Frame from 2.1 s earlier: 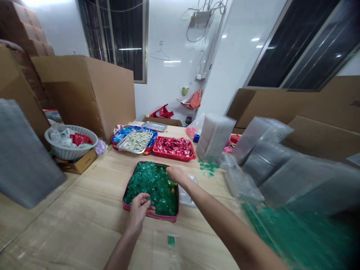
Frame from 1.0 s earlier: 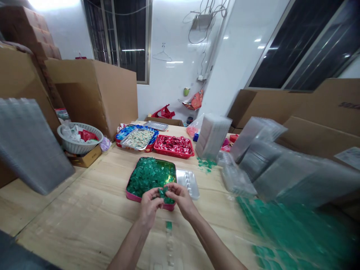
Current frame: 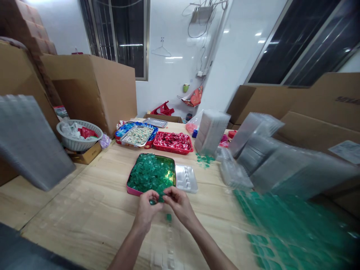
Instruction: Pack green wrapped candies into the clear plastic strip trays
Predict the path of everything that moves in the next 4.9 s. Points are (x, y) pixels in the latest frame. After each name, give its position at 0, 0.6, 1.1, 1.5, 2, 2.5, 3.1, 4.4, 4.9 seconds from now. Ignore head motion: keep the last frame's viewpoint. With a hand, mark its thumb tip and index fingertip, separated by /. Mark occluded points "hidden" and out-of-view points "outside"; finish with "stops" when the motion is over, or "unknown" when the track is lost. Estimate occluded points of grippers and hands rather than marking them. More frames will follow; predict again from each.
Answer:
green wrapped candy: (161, 199) (164, 199) (158, 195) (158, 196) (159, 205) (162, 206) (153, 198) hidden hidden
left hand: (164, 203)/(159, 200) (164, 201)/(159, 207) (159, 200)/(154, 206) (159, 201)/(154, 208) (157, 207)/(156, 213) (163, 211)/(162, 222) (153, 203)/(150, 208) (159, 214)/(154, 214) unknown
right hand: (163, 196)/(164, 195) (164, 192)/(167, 194) (157, 186)/(162, 188) (158, 190)/(162, 191) (160, 207)/(154, 204) (163, 200)/(164, 207) (156, 186)/(158, 189) (201, 168)/(204, 174) unknown

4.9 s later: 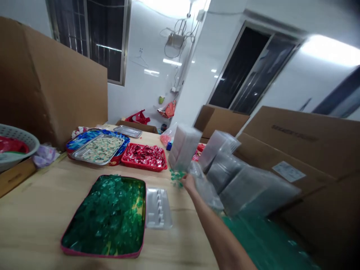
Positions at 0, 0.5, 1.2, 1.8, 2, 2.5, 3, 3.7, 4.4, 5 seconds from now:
green wrapped candy: hidden hidden hidden hidden hidden hidden hidden (125, 223) outside outside

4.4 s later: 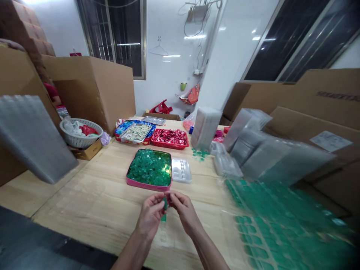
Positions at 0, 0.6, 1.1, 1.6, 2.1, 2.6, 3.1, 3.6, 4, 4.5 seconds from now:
green wrapped candy: (166, 202) (179, 205) (203, 146) hidden hidden hidden hidden hidden hidden hidden
green wrapped candy: hidden (163, 201) (165, 197) (166, 193) (170, 212) (169, 216) (163, 226) stops
green wrapped candy: hidden hidden hidden hidden hidden hidden hidden hidden (161, 178) (160, 197)
right hand: (169, 196)/(164, 196) (181, 199)/(182, 206) (202, 144)/(204, 147) (199, 151)/(200, 156) (170, 213)/(175, 213) (169, 213)/(173, 214) (171, 226)/(167, 228) (171, 224)/(166, 226) (162, 181)/(158, 180) (163, 196)/(161, 193)

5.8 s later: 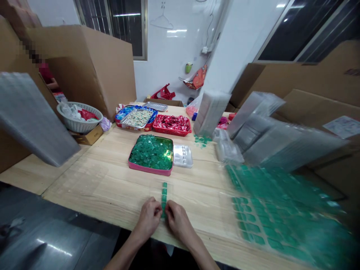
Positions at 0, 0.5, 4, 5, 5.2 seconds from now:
clear plastic strip tray: hidden hidden (106, 191) (105, 191) (116, 194)
left hand: (159, 211)/(162, 214) (160, 218)/(164, 219) (116, 189)/(110, 185) (108, 188)/(108, 180) (123, 190)/(116, 178)
right hand: (169, 210)/(166, 213) (170, 214)/(165, 218) (143, 216)/(137, 206) (138, 223)/(135, 209) (152, 219)/(147, 204)

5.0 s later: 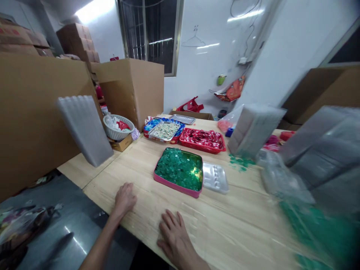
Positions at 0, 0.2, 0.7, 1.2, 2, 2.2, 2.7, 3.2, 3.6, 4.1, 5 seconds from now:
clear plastic strip tray: (130, 198) (143, 203) (178, 218) (204, 227) stops
green wrapped candy: hidden hidden hidden (197, 185) (200, 208) (204, 210) (201, 212) (199, 212) (245, 170) hidden hidden
green wrapped candy: hidden hidden hidden hidden hidden (198, 215) (195, 211) (192, 207) (190, 205) (196, 208) (200, 215)
left hand: (133, 196)/(134, 187) (146, 202)/(141, 188) (179, 243)/(178, 213) (190, 210)/(192, 208) (200, 212)/(198, 207) (198, 217)/(197, 210) (201, 214)/(198, 209) (197, 212)/(198, 212) (189, 189)/(193, 196) (189, 188)/(197, 197) (198, 213)/(198, 212)
right hand: (160, 244)/(157, 226) (176, 245)/(171, 225) (199, 210)/(194, 203) (197, 187)/(194, 187) (202, 208)/(202, 206) (207, 212)/(206, 209) (203, 213)/(205, 212) (203, 215)/(202, 216) (244, 173)/(247, 172) (200, 214)/(194, 208) (200, 215)/(200, 216)

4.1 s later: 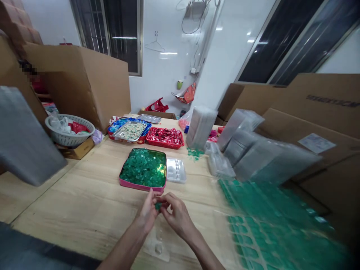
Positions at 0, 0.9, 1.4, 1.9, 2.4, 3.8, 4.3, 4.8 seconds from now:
green wrapped candy: hidden hidden (156, 177) (157, 180) (163, 212) hidden hidden (164, 209)
left hand: (153, 187)/(161, 194) (163, 208)/(163, 207) (161, 205)/(164, 207) (151, 186)/(152, 190) (163, 210)/(160, 210) unknown
right hand: (163, 210)/(157, 205) (165, 209)/(165, 211) (158, 179)/(156, 179) (155, 182)/(154, 181) (163, 213)/(164, 210) unknown

